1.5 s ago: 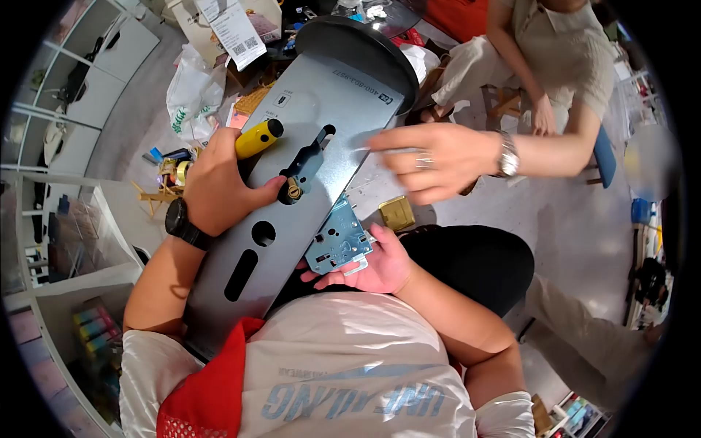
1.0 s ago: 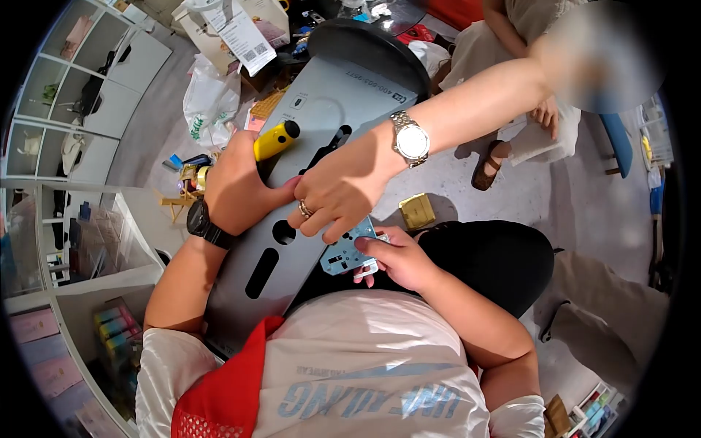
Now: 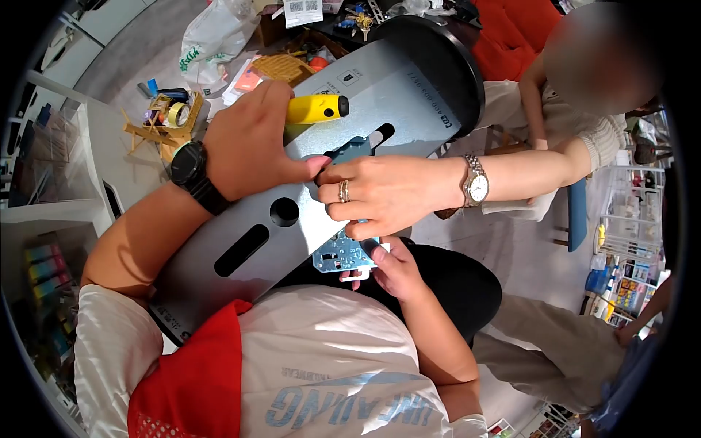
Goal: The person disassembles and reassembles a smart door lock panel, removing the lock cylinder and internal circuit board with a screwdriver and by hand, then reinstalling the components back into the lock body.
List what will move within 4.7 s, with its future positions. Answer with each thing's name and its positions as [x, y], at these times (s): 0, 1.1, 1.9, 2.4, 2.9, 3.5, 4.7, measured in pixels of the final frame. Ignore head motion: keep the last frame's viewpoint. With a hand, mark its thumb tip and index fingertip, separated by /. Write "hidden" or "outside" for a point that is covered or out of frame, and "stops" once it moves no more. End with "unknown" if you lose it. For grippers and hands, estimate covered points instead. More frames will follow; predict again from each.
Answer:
grey lock panel stand with black base: [318, 181] [320, 178] [332, 172] [337, 154] [332, 157] [330, 164] [341, 169]
yellow screwdriver: [314, 108] [310, 108] [313, 110] [306, 105] [291, 93] stops
blue metal mortise lock body: [344, 247] [356, 234] [353, 237] [362, 238] [356, 216] [345, 164] [356, 169]
brass lock cylinder: hidden [333, 177] [329, 180] [349, 180] [352, 160] [340, 172] [346, 172]
left hand: [314, 157]/[285, 104] [315, 160]/[286, 98] [318, 159]/[306, 97] [314, 150]/[309, 101] [313, 132]/[305, 92] [314, 135]/[299, 98] [309, 132]/[299, 92]
right hand: [365, 254]/[348, 247] [364, 278]/[356, 272] [353, 249]/[344, 252] [358, 241]/[351, 248] [347, 229]/[338, 247] [313, 268]/[313, 279] [355, 228]/[399, 186]

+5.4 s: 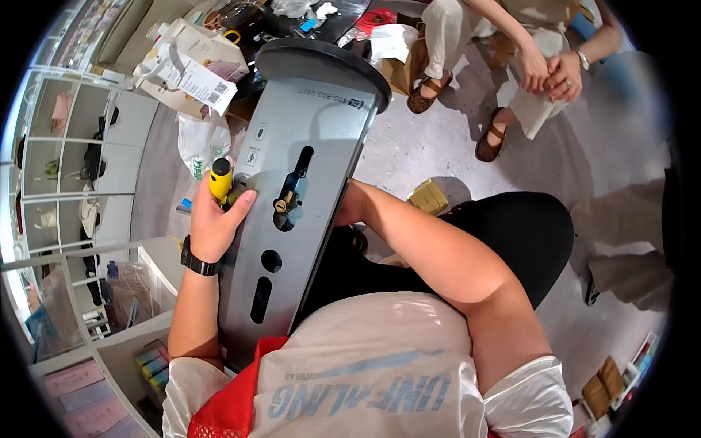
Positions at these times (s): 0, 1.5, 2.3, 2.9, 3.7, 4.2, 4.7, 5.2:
grey lock panel stand with black base: [289, 203] [298, 213] [298, 203] [303, 196] [300, 195] [303, 198] [311, 203] [305, 200]
yellow screwdriver: [220, 182] [256, 224] [294, 248] [284, 251] [268, 251] [281, 255] [286, 261] [289, 266]
blue metal mortise lock body: [292, 203] [321, 199] [313, 196] [301, 189] [301, 199] [311, 197] [342, 233] [338, 216]
brass lock cylinder: [285, 204] [307, 208] [291, 205] [287, 198] [288, 207] [296, 209] [305, 227] [299, 227]
left hand: [252, 193]/[235, 172] [258, 221]/[247, 207] [286, 224]/[273, 220] [285, 218]/[273, 218] [288, 223]/[269, 222] [296, 227]/[272, 227] [293, 239]/[280, 235] [280, 246]/[276, 240]
right hand: [292, 180]/[282, 196] [311, 180]/[290, 195] [319, 175]/[295, 194] [314, 171]/[291, 182] [319, 177]/[295, 188] [322, 176]/[297, 184] [329, 182]/[306, 192] [329, 181]/[310, 194]

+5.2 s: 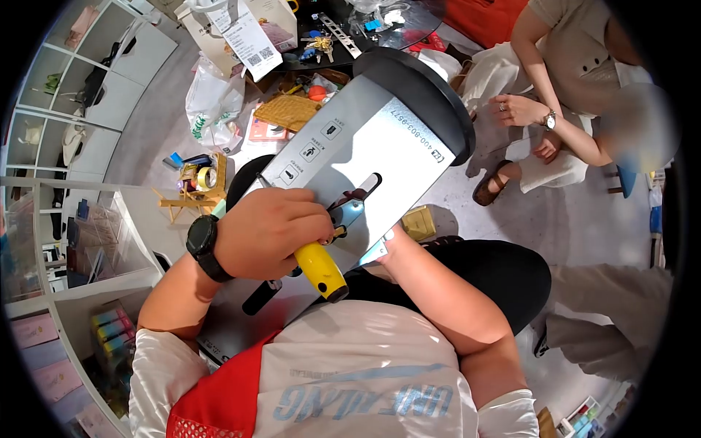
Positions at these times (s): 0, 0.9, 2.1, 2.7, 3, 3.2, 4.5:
grey lock panel stand with black base: [340, 203] [256, 251] [294, 208] [293, 213] [293, 214] [291, 215] [342, 224]
yellow screwdriver: [319, 269] [296, 205] [371, 187] [367, 188] [364, 186] [349, 199] [303, 189]
blue metal mortise lock body: [356, 224] hidden hidden hidden hidden hidden [341, 226]
brass lock cylinder: [338, 232] hidden hidden hidden hidden hidden [320, 227]
left hand: [310, 245]/[313, 240] [274, 212]/[271, 160] [283, 235]/[336, 200] [283, 234]/[337, 198] [283, 233]/[335, 199] [285, 229]/[331, 197] [316, 202]/[330, 194]
right hand: [357, 188]/[334, 194] [284, 232]/[278, 163] [356, 196]/[367, 162] [349, 195]/[366, 162] [348, 195]/[364, 161] [329, 210]/[334, 178] outside

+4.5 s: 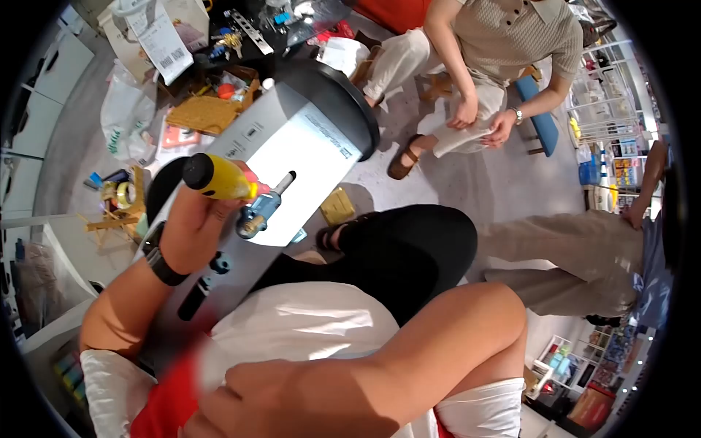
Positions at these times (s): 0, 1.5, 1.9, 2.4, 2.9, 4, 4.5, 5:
grey lock panel stand with black base: [263, 208] [224, 234] [209, 236] [169, 272] stops
yellow screwdriver: [222, 180] [193, 189] [190, 188] [223, 229] hidden [203, 182] [179, 219] [178, 246]
blue metal mortise lock body: [263, 210] [235, 242] [216, 247] [160, 305] [160, 305] [160, 305] [160, 305] hidden
left hand: [236, 190]/[248, 182] [201, 211]/[218, 200] [192, 227]/[197, 207] [214, 250]/[212, 219] [204, 245]/[203, 225] [210, 242]/[212, 221] [203, 237]/[208, 190] [213, 265]/[210, 231]
right hand: outside [256, 244]/[243, 244] [233, 253]/[224, 248] [235, 283]/[262, 271] [107, 229]/[151, 247] [97, 221]/[106, 176] [155, 238]/[141, 196] [153, 264]/[140, 226]

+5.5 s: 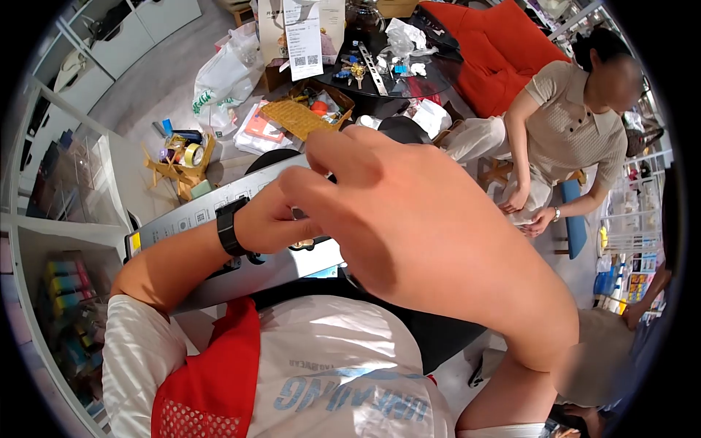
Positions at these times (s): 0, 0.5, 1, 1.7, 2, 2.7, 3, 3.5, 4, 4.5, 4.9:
yellow screwdriver: hidden hidden hidden hidden hidden hidden [335, 203] [329, 207] [323, 211] [317, 216] [344, 163]
left hand: [334, 226]/[341, 204] [332, 240]/[341, 218] [328, 242]/[340, 209] [339, 223]/[351, 196] [330, 239]/[348, 201] [333, 223]/[350, 198] [338, 229]/[354, 187] [305, 203]/[317, 163] [301, 173]/[303, 154] [317, 243]/[317, 209] [338, 213]/[337, 185]
right hand: [327, 227]/[328, 198] [346, 237]/[348, 213] [344, 238]/[344, 205] [344, 227]/[345, 199] [344, 214]/[352, 190] [335, 213]/[346, 188] [335, 201]/[352, 171] [356, 231]/[349, 209] [319, 189]/[323, 166] [315, 239]/[313, 181] [326, 180]/[341, 137]

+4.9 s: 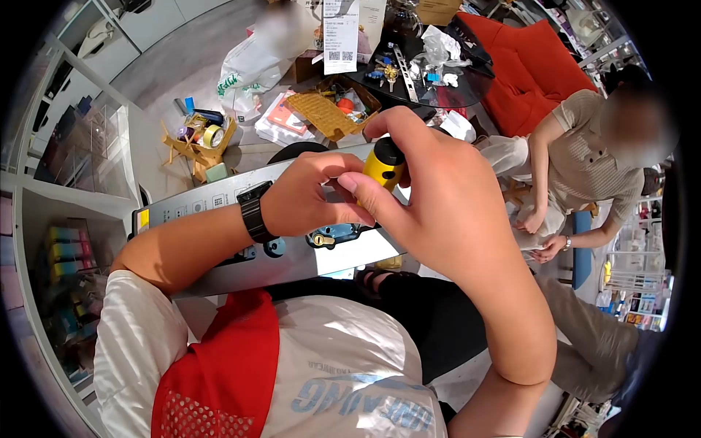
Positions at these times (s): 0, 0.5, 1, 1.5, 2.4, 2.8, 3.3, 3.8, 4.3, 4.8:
yellow screwdriver: [381, 168] [295, 100] [294, 104] [283, 102] [301, 83] [308, 92] stops
brass lock cylinder: [323, 239] [323, 239] [323, 239] [323, 239] [323, 239] [334, 234] [335, 244] [338, 236] stops
small metal screw: hidden hidden [407, 160] [449, 103] hidden hidden hidden hidden hidden hidden
left hand: [366, 218]/[368, 188] [314, 109]/[321, 99] [310, 115]/[318, 106] [294, 107]/[299, 103] [324, 88]/[324, 89] [335, 99]/[336, 98] [341, 105]/[341, 104] stops
right hand: [364, 184]/[385, 141] [416, 195]/[424, 167] [403, 171]/[412, 160] [452, 104]/[459, 105] [478, 75]/[477, 69] [347, 243]/[348, 234] [342, 248]/[347, 243] [352, 241]/[353, 236] [359, 240]/[353, 235] [355, 242]/[350, 231]

